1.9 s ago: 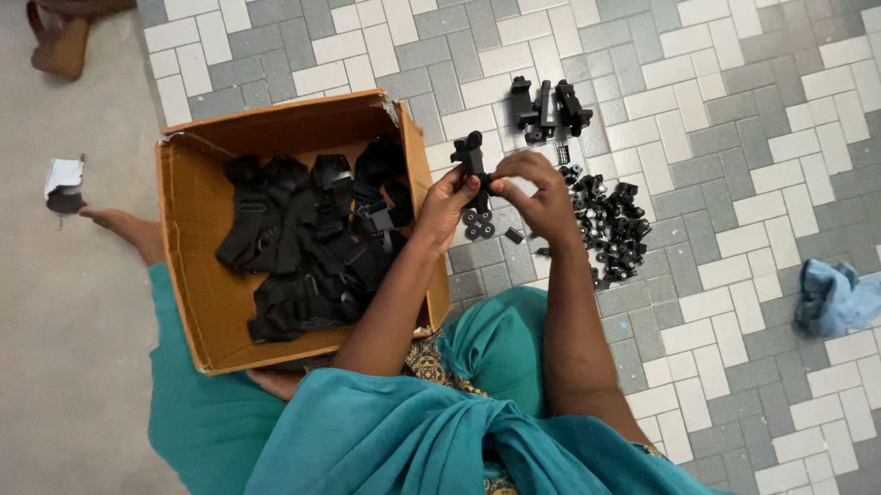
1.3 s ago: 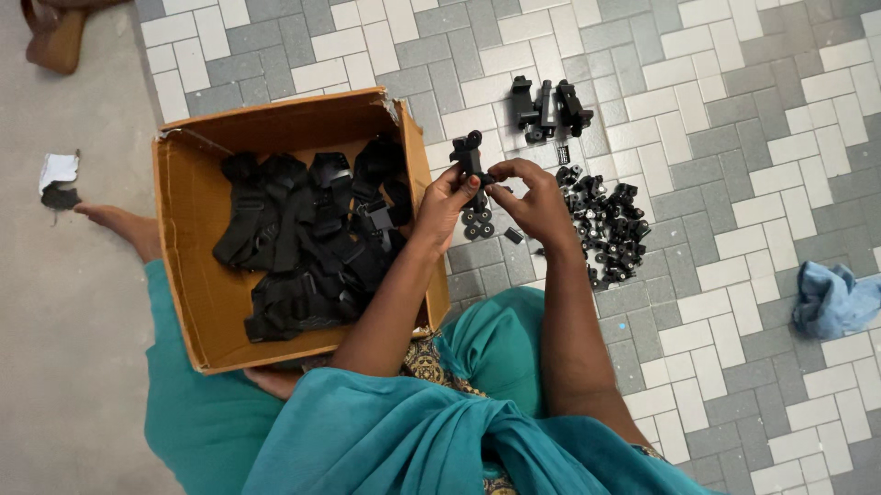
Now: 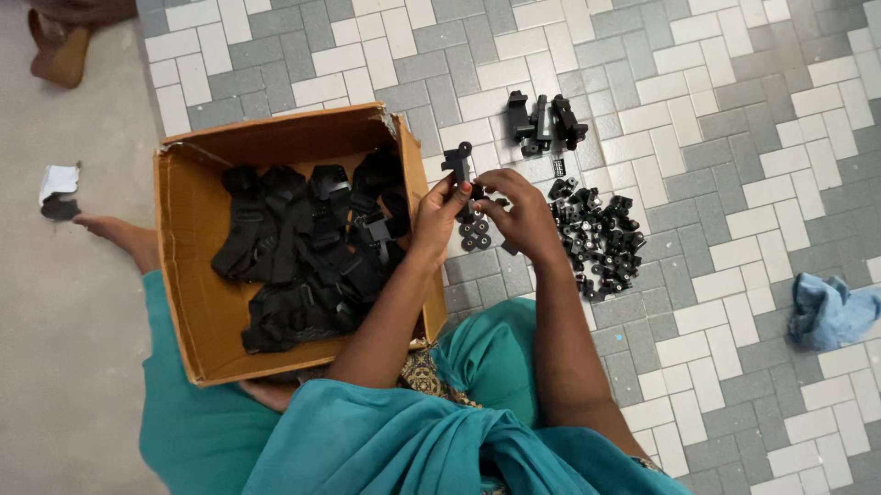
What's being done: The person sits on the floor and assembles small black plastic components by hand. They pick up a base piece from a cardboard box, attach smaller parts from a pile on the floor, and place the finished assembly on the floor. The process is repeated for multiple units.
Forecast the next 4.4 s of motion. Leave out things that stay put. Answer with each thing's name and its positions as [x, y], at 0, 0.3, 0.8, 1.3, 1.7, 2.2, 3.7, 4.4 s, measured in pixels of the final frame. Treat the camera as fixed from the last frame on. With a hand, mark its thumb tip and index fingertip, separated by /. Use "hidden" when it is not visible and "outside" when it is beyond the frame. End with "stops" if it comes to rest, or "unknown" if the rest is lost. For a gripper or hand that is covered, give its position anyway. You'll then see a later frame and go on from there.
black plastic phone clamp assembly: [463, 177] [464, 178] [460, 177] [460, 178] [456, 176] [452, 178] [470, 203] [472, 201]
left hand: [466, 187]/[472, 179] [468, 187]/[476, 180] [462, 184]/[470, 181] [464, 182]/[474, 179] [466, 181]/[465, 181] [455, 183]/[464, 180] [485, 202]/[478, 188] [500, 213]/[481, 191]
right hand: [481, 200]/[482, 183] [482, 191]/[482, 189] [474, 194]/[478, 182] [473, 189]/[474, 184] [473, 183]/[472, 186] [472, 186]/[469, 180] [496, 191]/[501, 180] [506, 178]/[516, 183]

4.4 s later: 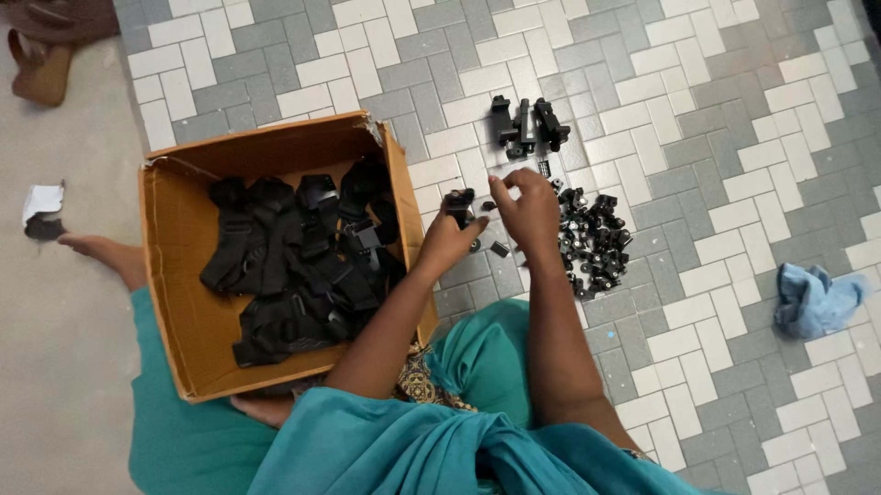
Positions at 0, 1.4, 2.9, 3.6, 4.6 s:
black plastic phone clamp assembly: [458, 206] [444, 184] [437, 182] [432, 194] [432, 185]
left hand: [487, 218]/[467, 196] [452, 192]/[446, 181] [444, 191]/[433, 178] [429, 185]/[447, 187] [430, 183]/[445, 184]
right hand: [491, 183]/[501, 188] [464, 187]/[469, 194] [450, 180]/[447, 197] [480, 176]/[481, 162] [443, 212]/[444, 180]

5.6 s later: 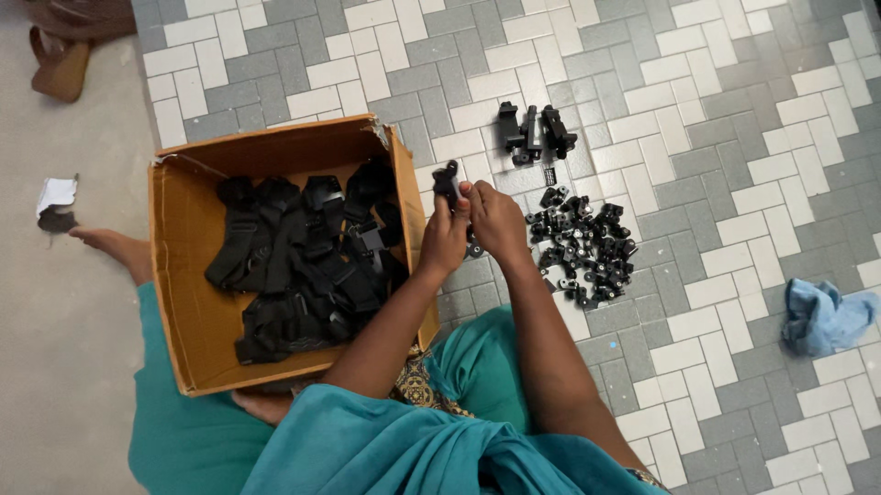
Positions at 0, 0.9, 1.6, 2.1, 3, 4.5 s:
left hand: [464, 198]/[456, 189] [465, 192]/[464, 196] [469, 193]/[471, 201] [471, 195]/[465, 204] stops

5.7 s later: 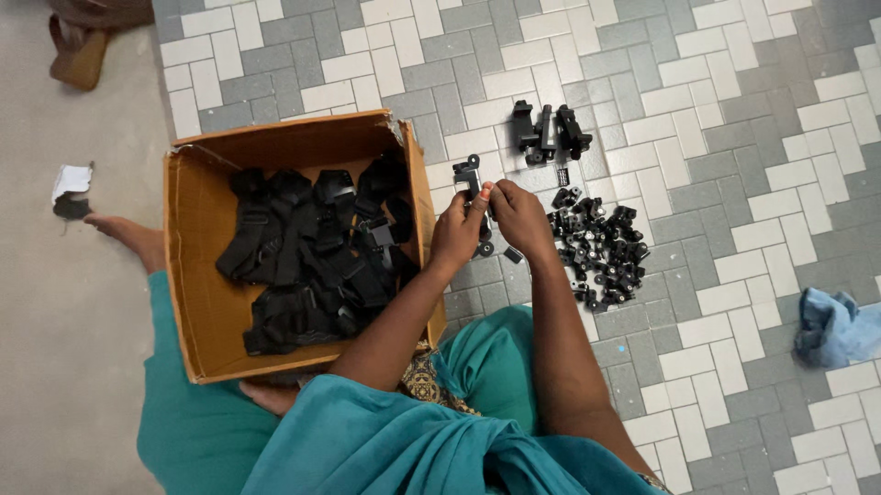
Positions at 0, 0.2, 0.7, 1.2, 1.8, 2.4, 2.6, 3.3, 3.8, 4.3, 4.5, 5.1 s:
left hand: [485, 191]/[481, 205] [487, 191]/[479, 201] [486, 191]/[481, 210] [486, 193]/[480, 206] [482, 193]/[482, 209] [473, 190]/[472, 197] [489, 198]/[481, 192] [485, 200]/[474, 195] [470, 188]/[470, 184] [472, 191]/[472, 187] stops
right hand: [487, 185]/[488, 201] [490, 184]/[491, 201] [488, 184]/[489, 199] [492, 185]/[492, 198] [593, 160]/[550, 163] [484, 193]/[481, 196] [492, 188]/[486, 194] [487, 183]/[483, 192] [510, 173]/[574, 139] [501, 173]/[568, 137] stops

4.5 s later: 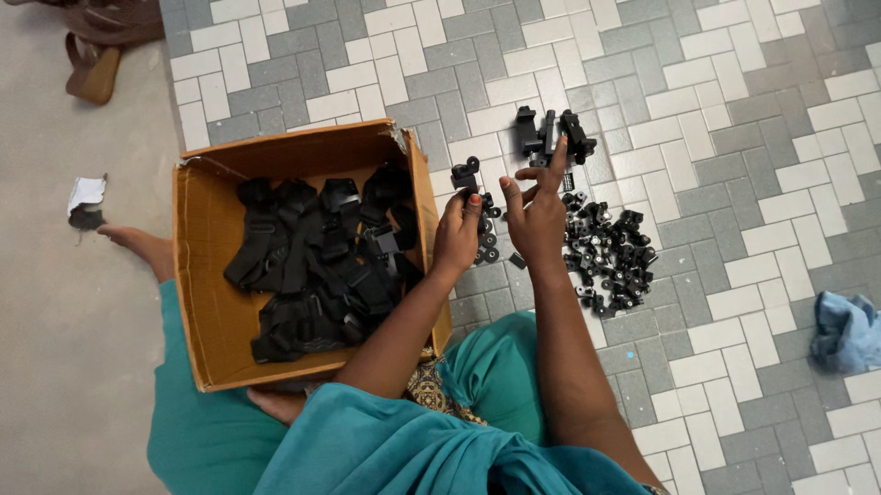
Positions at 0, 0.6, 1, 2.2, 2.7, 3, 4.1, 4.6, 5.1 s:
left hand: [476, 196]/[478, 195] [476, 196]/[478, 198] [475, 198]/[477, 194] [483, 203]/[478, 201] [446, 186]/[483, 185] [450, 188]/[488, 189] [462, 198]/[478, 205] [456, 195]/[484, 206] [449, 192]/[484, 197]
right hand: [502, 179]/[569, 141] [506, 178]/[571, 141] [513, 176]/[588, 144] [492, 195]/[487, 206] [556, 169]/[526, 175] [527, 179]/[509, 185] [491, 184]/[483, 213] [504, 183]/[487, 210] [482, 195]/[484, 216]

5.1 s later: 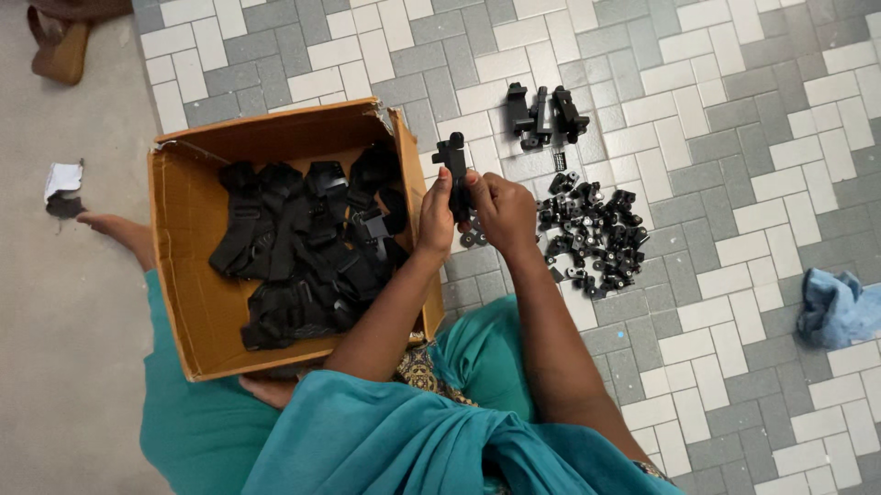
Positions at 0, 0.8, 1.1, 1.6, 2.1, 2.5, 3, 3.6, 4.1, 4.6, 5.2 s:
black plastic phone clamp assembly: [456, 173] [457, 175] [451, 174] [455, 174] [462, 175] [470, 173] [466, 175] [467, 185] [469, 186] [458, 169] [454, 179]
left hand: [439, 172]/[475, 177] [436, 169]/[476, 174] [428, 166]/[473, 169] [433, 169]/[470, 167] [447, 169]/[477, 186] [466, 178]/[483, 181] [463, 175]/[481, 186] [455, 171]/[473, 191] [456, 171]/[473, 194] [452, 171]/[470, 161] [448, 172]/[470, 188]
right hand: [472, 176]/[475, 197] [458, 195]/[474, 205] [506, 177]/[493, 194] [457, 186]/[467, 212] [472, 176]/[484, 171] [497, 170]/[502, 166] [479, 199]/[477, 178] [472, 198]/[473, 174] [471, 194]/[474, 172] [480, 181]/[488, 182] [470, 192]/[484, 209]

